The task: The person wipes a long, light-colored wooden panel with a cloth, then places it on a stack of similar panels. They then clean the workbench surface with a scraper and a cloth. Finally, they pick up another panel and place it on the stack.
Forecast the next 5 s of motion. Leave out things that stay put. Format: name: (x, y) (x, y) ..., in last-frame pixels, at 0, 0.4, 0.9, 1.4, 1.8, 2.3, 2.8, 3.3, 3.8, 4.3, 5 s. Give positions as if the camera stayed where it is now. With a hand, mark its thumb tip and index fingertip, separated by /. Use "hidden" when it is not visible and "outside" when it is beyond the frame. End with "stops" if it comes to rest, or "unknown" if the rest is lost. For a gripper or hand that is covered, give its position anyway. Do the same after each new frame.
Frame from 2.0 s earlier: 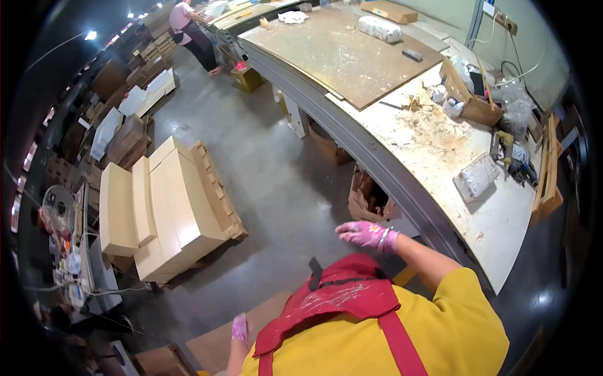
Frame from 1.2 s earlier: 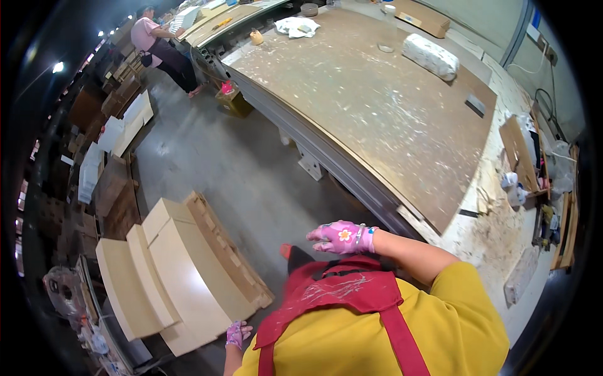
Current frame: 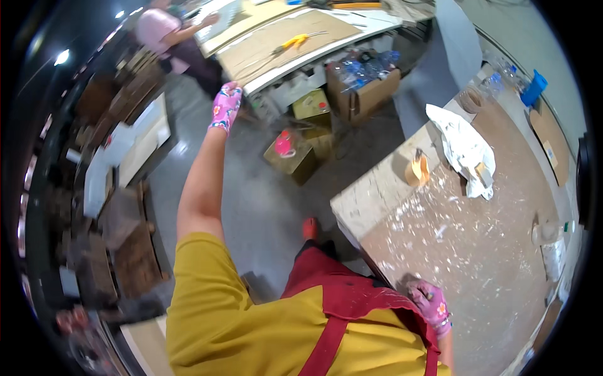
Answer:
yellow air blow gun: (294, 42) (294, 42) (277, 31) (428, 242) (445, 365) (399, 334) (387, 301) (432, 288) (457, 286) (459, 327) (489, 360)
white cloth: (465, 150) (465, 150) (465, 150) (465, 150) (465, 150) (469, 151) (461, 135) (456, 136) (467, 155) (472, 162) (474, 162)
left hand: (238, 87)/(236, 83) (270, 53)/(264, 44) (257, 58)/(262, 59) (358, 273)/(380, 247) (396, 363)/(421, 365) (471, 159)/(473, 157) (458, 128)/(457, 132) (451, 139)/(449, 140) (454, 158)/(464, 159) (449, 161)/(476, 162) (461, 164)/(471, 156)
right hand: (413, 291)/(410, 287) (389, 285)/(395, 284) (390, 280)/(397, 275) (386, 293)/(441, 277) (432, 359)/(449, 354) (377, 338)/(402, 330) (371, 319)/(388, 307) (417, 297)/(431, 296) (444, 295)/(450, 298) (446, 335)/(450, 338) (481, 366)/(480, 367)

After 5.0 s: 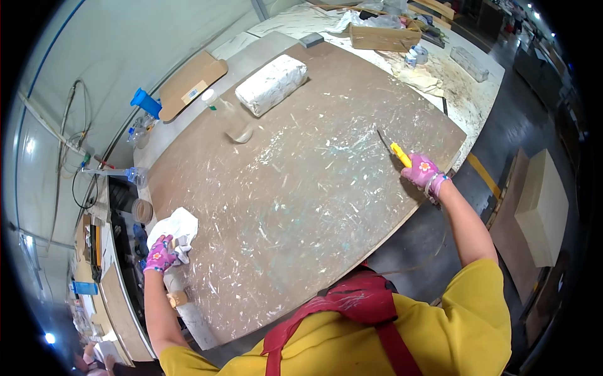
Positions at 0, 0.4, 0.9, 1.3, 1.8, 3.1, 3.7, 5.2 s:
yellow air blow gun: (400, 155) (402, 166) (358, 138) (355, 5) (319, 41) (352, 66) (332, 51) (200, 154)
gray sanding block: (311, 39) (311, 39) (311, 39) (311, 39) (311, 39) (342, 80) (350, 127) (249, 231)
left hand: (173, 254)/(171, 238) (221, 231)/(229, 228) (370, 215)/(374, 215) (316, 203)/(310, 187) (317, 210)/(310, 196) (336, 84)/(329, 66) (340, 143)/(326, 115) (262, 233)/(234, 223)
right hand: (404, 171)/(409, 167) (391, 184)/(388, 173) (351, 169)/(348, 162) (354, 13)/(356, 17) (320, 48)/(323, 49) (363, 69)/(362, 70) (334, 58)/(341, 57) (202, 160)/(213, 154)

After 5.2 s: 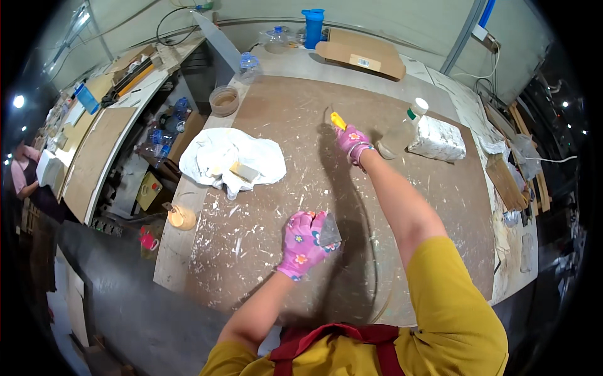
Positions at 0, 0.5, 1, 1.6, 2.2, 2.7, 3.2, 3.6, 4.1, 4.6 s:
yellow air blow gun: (337, 120) (362, 127) (425, 221) (486, 261) (490, 240) (495, 179) (484, 290) (487, 327) (489, 318) (500, 294)
gray sanding block: (328, 231) (329, 232) (321, 228) (430, 263) (454, 275) (454, 278) (451, 278) (501, 261) (492, 257) (495, 255)
left hand: (335, 243)/(323, 213) (333, 245)/(322, 215) (324, 241)/(313, 211) (423, 275)/(426, 246) (450, 285)/(452, 258) (443, 288)/(452, 263) (441, 289)/(450, 262) (491, 267)/(507, 251) (486, 262)/(496, 247) (486, 260)/(498, 246)
right hand: (335, 128)/(345, 133) (355, 133)/(364, 140) (422, 233)/(426, 232) (485, 269)/(478, 273) (492, 244)/(482, 249) (496, 180)/(484, 185) (483, 302)/(477, 298) (485, 333)/(478, 333) (488, 325)/(482, 324) (498, 298)/(493, 300)

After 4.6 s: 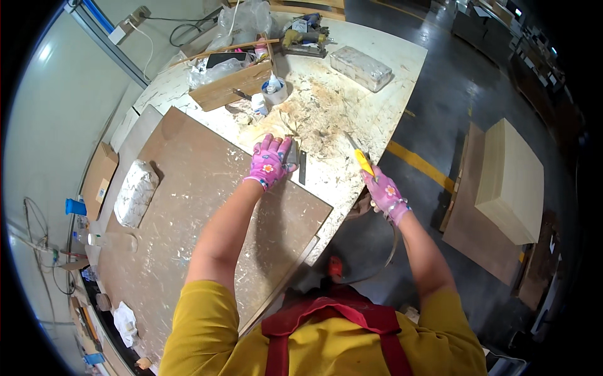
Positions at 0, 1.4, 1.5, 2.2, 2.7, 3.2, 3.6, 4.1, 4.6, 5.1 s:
yellow air blow gun: (364, 162) (371, 81) (377, 82) (356, 270) outside (227, 279) (193, 353) outside hidden hidden
gray sanding block: (291, 153) (290, 154) (292, 153) (280, 158) (280, 158) (280, 158) (280, 158) (280, 158) hidden hidden
left hand: (293, 168)/(288, 139) (290, 167)/(287, 139) (292, 166)/(288, 139) (312, 245)/(315, 244) (256, 349)/(253, 339) (191, 327)/(175, 319) (191, 329)/(175, 322) outside/(203, 372) outside unknown
right hand: (363, 173)/(367, 175) (366, 86)/(372, 97) (368, 88)/(377, 98) (390, 230)/(386, 218) (303, 321)/(298, 305) (249, 236)/(268, 234) (227, 307)/(241, 301) outside outside outside

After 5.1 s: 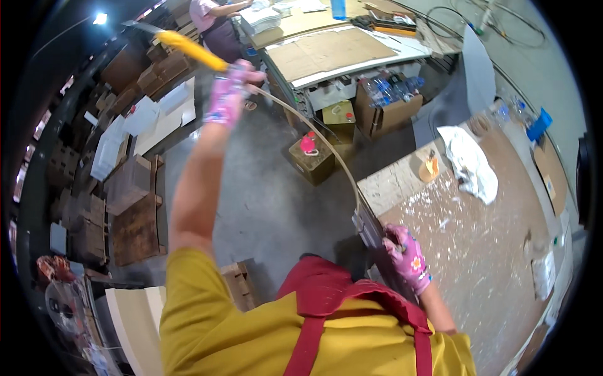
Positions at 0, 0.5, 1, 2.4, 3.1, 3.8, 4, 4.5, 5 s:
yellow air blow gun: (188, 48) (317, 64) (326, 85) (320, 83) stops
long light wooden panel: (156, 310) (156, 310) (156, 310) (156, 310) (156, 310) (156, 310) (156, 310) (156, 310) (161, 332)
left hand: (246, 66)/(250, 69) (330, 92)/(332, 90) (325, 98)/(317, 100) (244, 294)/(246, 290) (246, 331)/(250, 331) (272, 315)/(272, 313) (264, 327)/(262, 325) (223, 281)/(227, 278) (203, 300)/(212, 298)
right hand: (386, 243)/(389, 227) (388, 212)/(400, 202) (380, 216)/(393, 208) (310, 214)/(300, 213) (211, 220)/(213, 221) (179, 255)/(181, 258) (185, 266)/(185, 266) (160, 288)/(167, 284) (167, 291)/(170, 289)

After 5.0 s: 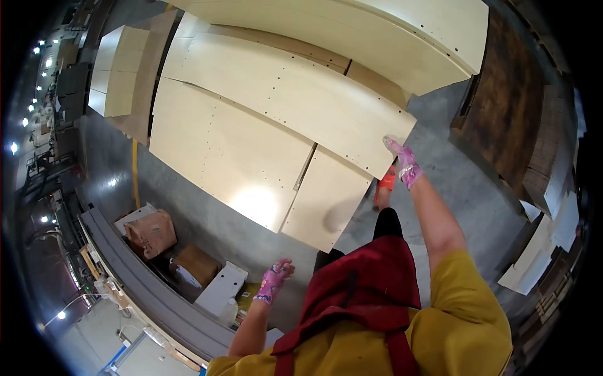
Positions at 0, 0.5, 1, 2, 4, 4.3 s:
long light wooden panel: (292, 97) (323, 137) (325, 134) (327, 250) (188, 310) (166, 300)
left hand: (288, 264)/(289, 260) (286, 203)/(282, 191) (237, 96)/(224, 94) (221, 245)/(233, 247) (185, 365)/(191, 358) (199, 367)/(203, 358)
right hand: (386, 142)/(388, 140) (408, 210)/(408, 200) (462, 202)/(452, 196) (484, 222)/(474, 219) (109, 234)/(123, 224) (90, 244)/(98, 235)

